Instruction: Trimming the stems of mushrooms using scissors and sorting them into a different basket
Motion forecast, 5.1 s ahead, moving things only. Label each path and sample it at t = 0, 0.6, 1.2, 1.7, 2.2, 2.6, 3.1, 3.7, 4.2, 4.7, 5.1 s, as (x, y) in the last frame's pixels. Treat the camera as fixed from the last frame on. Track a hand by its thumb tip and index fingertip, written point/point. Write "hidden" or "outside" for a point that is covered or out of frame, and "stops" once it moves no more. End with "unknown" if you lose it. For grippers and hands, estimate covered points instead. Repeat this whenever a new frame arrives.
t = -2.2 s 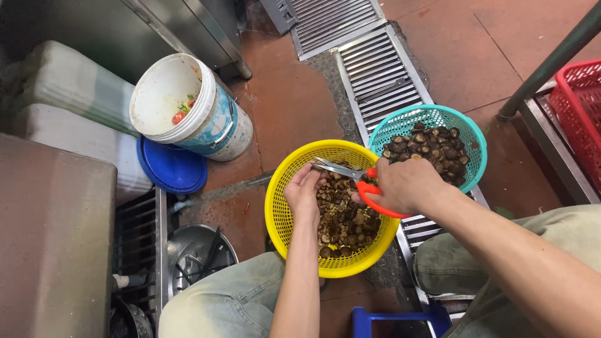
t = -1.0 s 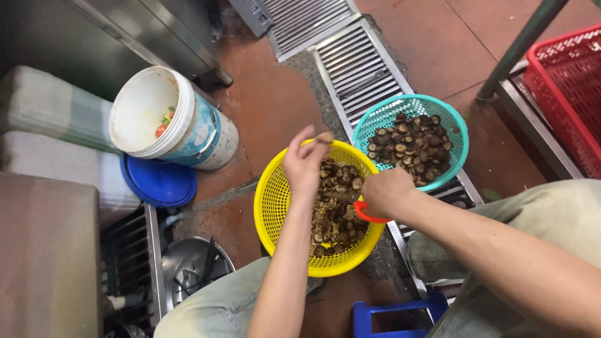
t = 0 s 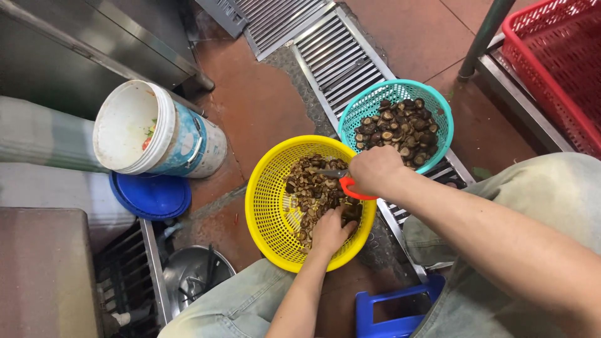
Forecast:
orange-handled scissors: (344, 176) (336, 173) (311, 181) (315, 178) (343, 197) (332, 187) (322, 179) (311, 182) (311, 182) (322, 178) (341, 209)
brown shiitake mushroom: hidden (327, 194) (275, 172) (277, 174) hidden hidden hidden hidden hidden hidden hidden
brown shiitake mushroom: hidden hidden hidden hidden hidden hidden (310, 193) (279, 175) (279, 172) (274, 179) (330, 130)
left hand: (356, 223)/(344, 208) (329, 192)/(330, 196) (271, 176)/(279, 171) (273, 175)/(283, 174) (305, 146)/(310, 144) (334, 223)/(330, 218) (311, 194)/(315, 198) (275, 178)/(283, 177) (276, 177)/(283, 173) (269, 182)/(275, 182) (306, 167)/(302, 151)
right hand: (351, 189)/(366, 174) (339, 190)/(362, 170) (313, 197)/(339, 183) (317, 190)/(342, 177) (351, 207)/(365, 192) (341, 203)/(357, 183) (331, 195)/(351, 177) (318, 202)/(341, 182) (313, 202)/(340, 184) (328, 194)/(351, 178) (347, 219)/(362, 203)

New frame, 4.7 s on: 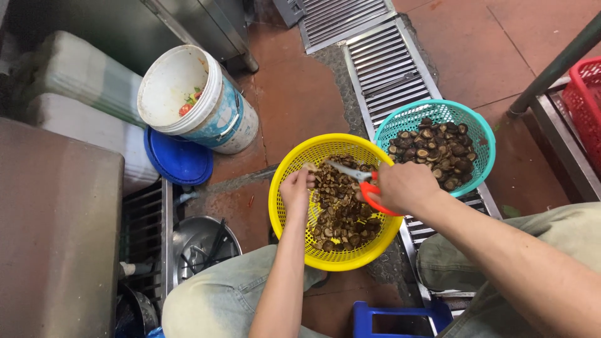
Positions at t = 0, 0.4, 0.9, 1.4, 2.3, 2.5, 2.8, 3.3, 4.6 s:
orange-handled scissors: (363, 177) (370, 213) (374, 188) (375, 190) (354, 178) (353, 175) (352, 177) (352, 177) (377, 190)
brown shiitake mushroom: (309, 168) (385, 131) hidden hidden hidden hidden hidden hidden hidden
left hand: (304, 171)/(309, 172) (353, 161)/(349, 146) (344, 222)/(339, 211) (345, 222)/(339, 218) (309, 167)/(312, 167) (307, 165)/(311, 166) (306, 164)/(310, 167) (313, 166)/(319, 166) (358, 234)/(350, 216)
right hand: (367, 194)/(392, 183) (375, 223)/(393, 212) (383, 204)/(400, 186) (383, 204)/(400, 186) (359, 200)/(383, 185) (359, 190)/(382, 181) (354, 195)/(379, 183) (352, 193)/(379, 186) (385, 204)/(403, 192)

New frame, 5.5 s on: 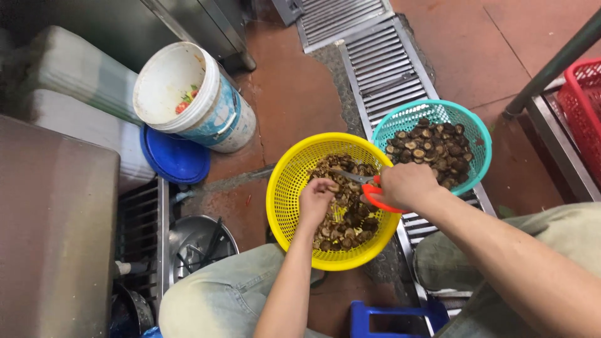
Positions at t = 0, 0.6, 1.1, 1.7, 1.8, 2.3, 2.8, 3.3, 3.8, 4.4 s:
orange-handled scissors: (365, 181) (353, 171) (349, 175) (362, 175) (369, 192) (367, 189) (373, 181) (373, 180) (349, 181) (352, 179)
brown shiitake mushroom: (332, 188) (314, 167) (313, 161) (307, 169) (316, 162) hidden hidden hidden hidden hidden
left hand: (333, 194)/(335, 186) (311, 169)/(307, 158) (309, 167)/(304, 158) (303, 171)/(299, 166) (307, 162)/(303, 155) (336, 199)/(338, 194) (371, 226)/(378, 214) (348, 206)/(347, 202) (315, 167)/(317, 165) (316, 166)/(319, 166)
right hand: (370, 200)/(392, 184) (350, 192)/(383, 179) (352, 192)/(378, 181) (368, 192)/(392, 183) (377, 207)/(396, 198) (376, 202)/(395, 194) (381, 198)/(399, 187) (377, 198)/(398, 183) (349, 202)/(379, 191) (348, 193)/(379, 188)

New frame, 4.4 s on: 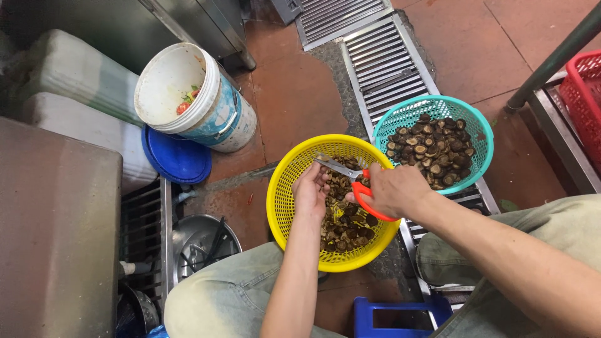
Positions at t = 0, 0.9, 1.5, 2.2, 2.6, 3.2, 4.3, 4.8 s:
orange-handled scissors: (354, 175) (373, 189) (373, 183) (353, 175) (353, 176) (370, 195) (366, 184) (358, 177)
left hand: (318, 163)/(321, 162) (341, 171)/(340, 167) (356, 214)/(357, 210) (314, 165)/(322, 165) (316, 164)/(322, 164) (358, 168)/(349, 147) (330, 185)/(322, 177) (324, 172)/(320, 167)
right hand: (351, 189)/(382, 184) (382, 205)/(401, 197) (382, 197)/(399, 186) (358, 195)/(383, 182) (356, 193)/(379, 185) (378, 209)/(396, 197) (370, 203)/(390, 188) (366, 196)/(388, 182)

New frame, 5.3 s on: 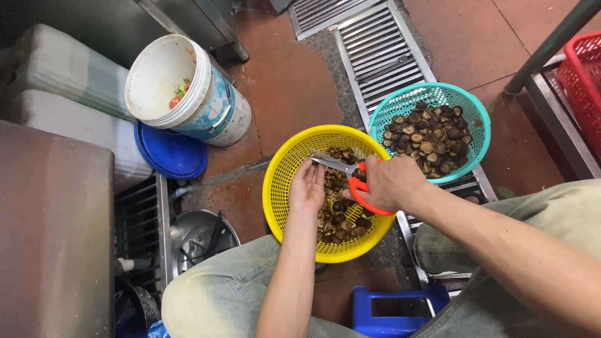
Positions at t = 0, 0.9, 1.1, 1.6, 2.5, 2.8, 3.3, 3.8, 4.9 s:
orange-handled scissors: (350, 169) (369, 197) (368, 195) (370, 185) (356, 175) (350, 175) (350, 173) (365, 188) (370, 168)
brown shiitake mushroom: (316, 158) (357, 138) hidden hidden hidden hidden hidden hidden hidden
brown shiitake mushroom: hidden hidden hidden hidden (336, 186) (318, 165) (316, 161) hidden hidden
left hand: (311, 161)/(309, 159) (346, 145)/(342, 137) (350, 147)/(348, 139) (353, 225)/(346, 221) (338, 188)/(331, 182) (326, 173)/(317, 163) (319, 168)/(288, 158) (379, 158)/(351, 120) (330, 227)/(328, 224)
right hand: (353, 191)/(379, 177) (375, 207)/(394, 196) (377, 207)/(395, 195) (379, 200)/(395, 186) (362, 194)/(386, 179) (355, 195)/(383, 181) (357, 191)/(381, 179) (372, 201)/(389, 190) (377, 185)/(398, 170)

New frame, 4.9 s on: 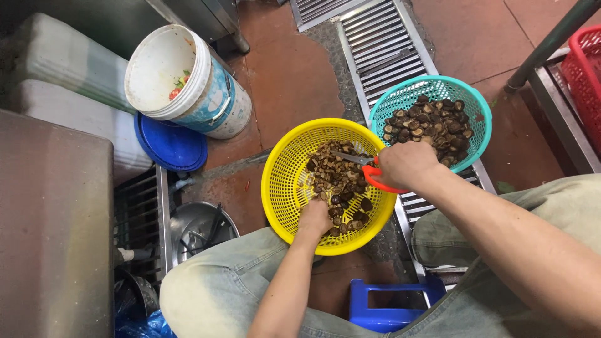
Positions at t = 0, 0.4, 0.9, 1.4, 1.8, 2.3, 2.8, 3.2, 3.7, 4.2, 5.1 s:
orange-handled scissors: (364, 162) (360, 162) (342, 164) (341, 160) (341, 164) (363, 193) (363, 173) (360, 177) (344, 169) (342, 164) (341, 165)
left hand: (326, 221)/(324, 218) (326, 193)/(327, 187) (309, 159)/(300, 158) (310, 154)/(311, 148) (309, 157)/(308, 155) (337, 159)/(345, 146) (345, 205)/(341, 195) (340, 199)/(334, 199) (306, 159)/(318, 165) (302, 154)/(312, 155) (302, 154)/(311, 152)
right hand: (371, 179)/(392, 164) (365, 182)/(387, 167) (340, 185)/(374, 172) (342, 179)/(371, 169) (346, 183)/(370, 170) (368, 204)/(387, 195) (372, 189)/(390, 177) (369, 193)/(388, 183) (346, 187)/(374, 178) (346, 185)/(373, 172) (343, 180)/(368, 175)

